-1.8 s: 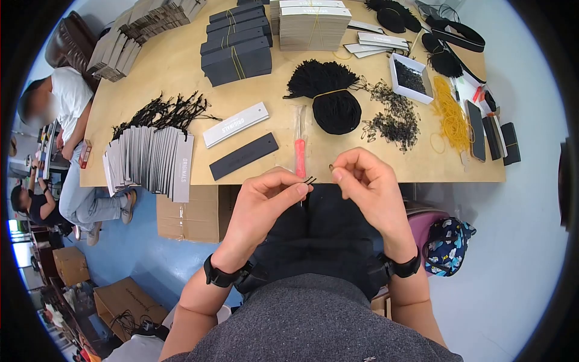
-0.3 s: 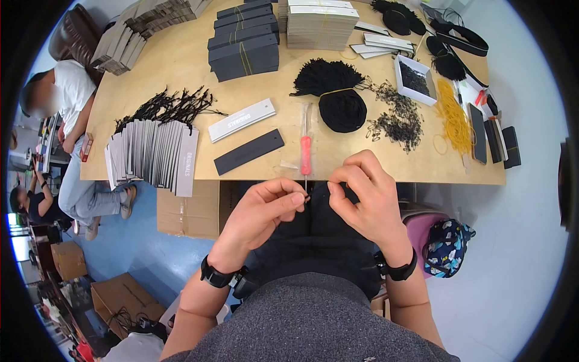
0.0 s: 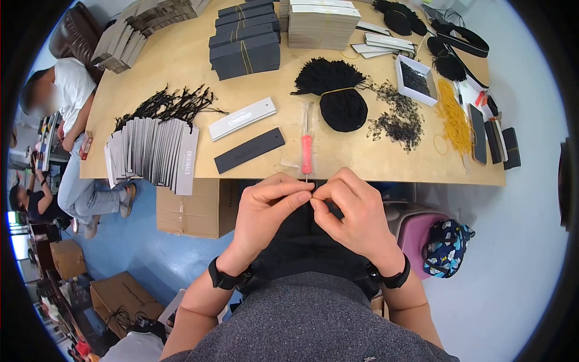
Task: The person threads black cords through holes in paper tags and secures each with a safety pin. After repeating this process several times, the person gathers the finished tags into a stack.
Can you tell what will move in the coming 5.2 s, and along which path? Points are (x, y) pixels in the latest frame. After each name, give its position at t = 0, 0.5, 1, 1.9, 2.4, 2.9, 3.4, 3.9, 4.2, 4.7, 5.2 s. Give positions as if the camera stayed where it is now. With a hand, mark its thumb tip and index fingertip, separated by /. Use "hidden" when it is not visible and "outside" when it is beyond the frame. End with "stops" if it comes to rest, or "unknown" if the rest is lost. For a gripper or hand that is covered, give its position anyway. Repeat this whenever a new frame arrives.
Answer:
light grey printed tag: (242, 118) (242, 118) (242, 118) (242, 118) (242, 118) (250, 113) (255, 142) (253, 141) (253, 146) (266, 171) (287, 205)
black paper tag: (250, 150) (250, 150) (250, 150) (250, 150) (250, 150) (250, 150) (250, 150) (250, 150) (274, 149) (292, 160) hidden
black cord: (312, 194) (311, 196) (309, 207) (316, 192) (326, 177) (318, 178) (343, 179) (342, 186) (342, 191) (340, 182) (343, 189)
left hand: (305, 195)/(309, 183) (302, 195)/(307, 190) (307, 199)/(312, 199) (304, 195)/(311, 190) (297, 185)/(302, 173) (263, 134)/(261, 110) (259, 152)/(255, 134) (255, 149)/(251, 131) (256, 155)/(254, 138) (266, 180)/(263, 158) (288, 215)/(291, 193)
right hand: (318, 201)/(326, 199) (317, 207)/(321, 196) (322, 208)/(320, 196) (333, 193)/(339, 189) (364, 180)/(368, 164) (327, 192)/(331, 189) (332, 201)/(338, 196) (332, 206)/(337, 200) (332, 209)/(337, 204) (342, 200)/(346, 195) (342, 202)/(346, 196)

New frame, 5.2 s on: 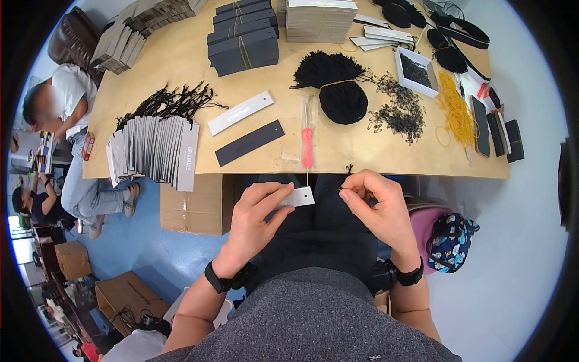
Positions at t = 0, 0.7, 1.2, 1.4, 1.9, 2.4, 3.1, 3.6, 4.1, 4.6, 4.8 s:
light grey printed tag: (288, 198) (290, 192) (292, 189) (294, 189) (295, 189) (295, 190) (293, 198) (286, 216) (282, 215) (288, 205) (288, 209)
black cord: (344, 181) (319, 191) (313, 199) (318, 196) (311, 200) (319, 206) (319, 200) (309, 212) (302, 208) (306, 213) (325, 202)
left hand: (289, 209)/(291, 187) (301, 200)/(302, 182) (301, 198)/(304, 181) (298, 196)/(301, 181) (298, 194)/(302, 182) (299, 195)/(302, 184) (297, 203)/(303, 193) (290, 221)/(300, 208) (288, 214)/(294, 200) (291, 212)/(299, 197) (294, 213)/(302, 196)
right hand: (343, 194)/(347, 189) (329, 199)/(333, 195) (325, 209)/(329, 204) (328, 200)/(333, 198) (322, 210)/(326, 205) (331, 217)/(335, 214) (327, 205)/(330, 203) (324, 202)/(320, 188) (317, 209)/(323, 227) (302, 219)/(306, 215) (337, 196)/(333, 191)

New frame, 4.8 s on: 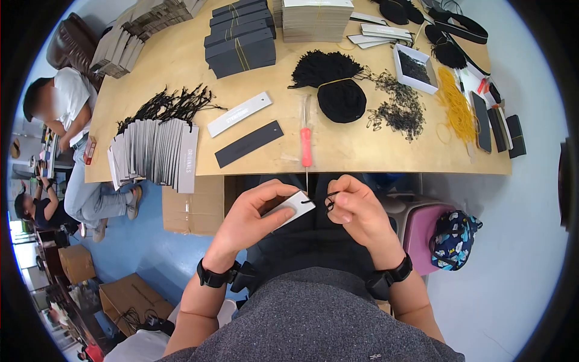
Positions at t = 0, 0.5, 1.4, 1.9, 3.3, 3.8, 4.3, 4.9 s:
light grey printed tag: (288, 209) (253, 180) (208, 166) (190, 160) stops
black cord: (325, 202) (283, 156) hidden hidden hidden hidden hidden hidden
black cord: hidden hidden hidden hidden (313, 170) (317, 171) (317, 185) (321, 183)
left hand: (294, 213)/(301, 195) (252, 178)/(260, 142) (209, 154)/(211, 124) (322, 165)/(331, 149) (317, 152)/(332, 156) (293, 168)/(302, 185) (312, 194)/(318, 181) (316, 187)/(317, 183)
right hand: (337, 195)/(333, 190) (374, 162)/(338, 146) (350, 124)/(352, 120) (351, 127)/(353, 121) (312, 237)/(312, 232) (335, 175)/(327, 155) (328, 187)/(322, 176) (374, 146)/(375, 142)

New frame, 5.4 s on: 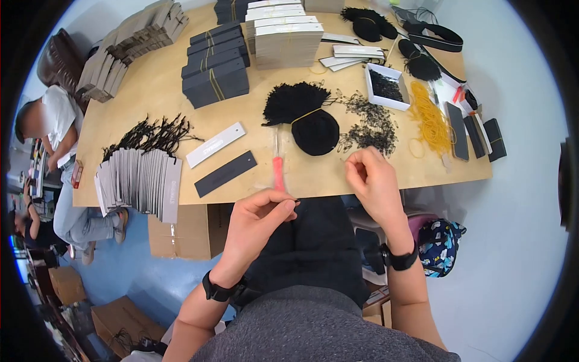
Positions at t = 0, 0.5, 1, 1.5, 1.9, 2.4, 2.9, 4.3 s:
black cord: (297, 203) (294, 202) (294, 205) (283, 209) (297, 211) (294, 219) (291, 208) (283, 215)
small safety pin: (346, 161) (298, 203) (293, 202) (285, 206) (297, 208) (289, 211) (291, 207) hidden
left hand: (290, 202)/(294, 201) (287, 205)/(292, 203) (286, 208)/(291, 206) (273, 211)/(282, 202) (289, 216)/(293, 208) (290, 221)/(294, 213) (284, 216)/(285, 210) (279, 213)/(282, 196)
right hand: (346, 166)/(349, 162) (304, 197)/(301, 213) (301, 209)/(304, 200) (308, 203)/(314, 200) (300, 219)/(305, 212) (304, 218)/(299, 207) (299, 215)/(301, 206) (293, 215)/(291, 198)

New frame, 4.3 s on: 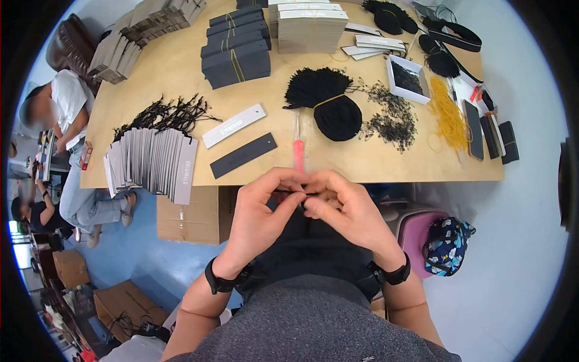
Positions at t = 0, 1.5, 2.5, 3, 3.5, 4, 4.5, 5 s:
light grey printed tag: (234, 125) (254, 148) (286, 207) (285, 207) (286, 228) (282, 219) (289, 211) (296, 228)
black paper tag: (243, 155) (256, 155) hidden hidden hidden hidden hidden hidden
black cord: (304, 199) (334, 195) (314, 209) (317, 208) (305, 225) (300, 217) (302, 221) (358, 200)
left hand: (299, 197)/(304, 179) (260, 155)/(254, 142) (289, 208)/(292, 195) (291, 209)/(296, 200) (288, 232)/(299, 222) (284, 222)/(292, 212) (289, 216)/(295, 204) (291, 234)/(310, 211)
right hand: (314, 200)/(313, 182) (330, 216)/(333, 211) (325, 218)/(328, 213) (327, 208)/(328, 208) (317, 213)/(310, 202) (314, 222)/(320, 234) (300, 230)/(299, 222) (378, 191)/(385, 197)

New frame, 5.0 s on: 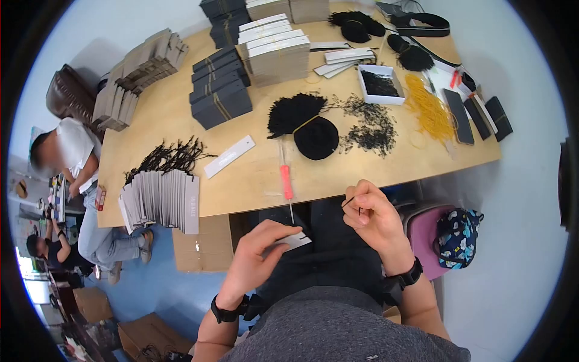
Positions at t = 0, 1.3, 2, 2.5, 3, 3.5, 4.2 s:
light grey printed tag: (287, 243) hidden (192, 205) stops
thin stack of black tags: (477, 119) (477, 117) (394, 124) (243, 184) stops
black cord: hidden hidden hidden hidden (323, 144) (301, 199) (306, 202)
left hand: (285, 248)/(297, 226) (220, 202)/(216, 185) (236, 205)/(233, 189) (242, 199)/(243, 188) (288, 213)/(293, 202) (294, 179)/(314, 182) (296, 211)/(307, 206)
right hand: (356, 199)/(364, 203) (486, 137)/(490, 133) (419, 141)/(420, 138) (329, 155)/(330, 145) (327, 148)/(331, 145) (310, 244)/(312, 239) (322, 211)/(323, 206)

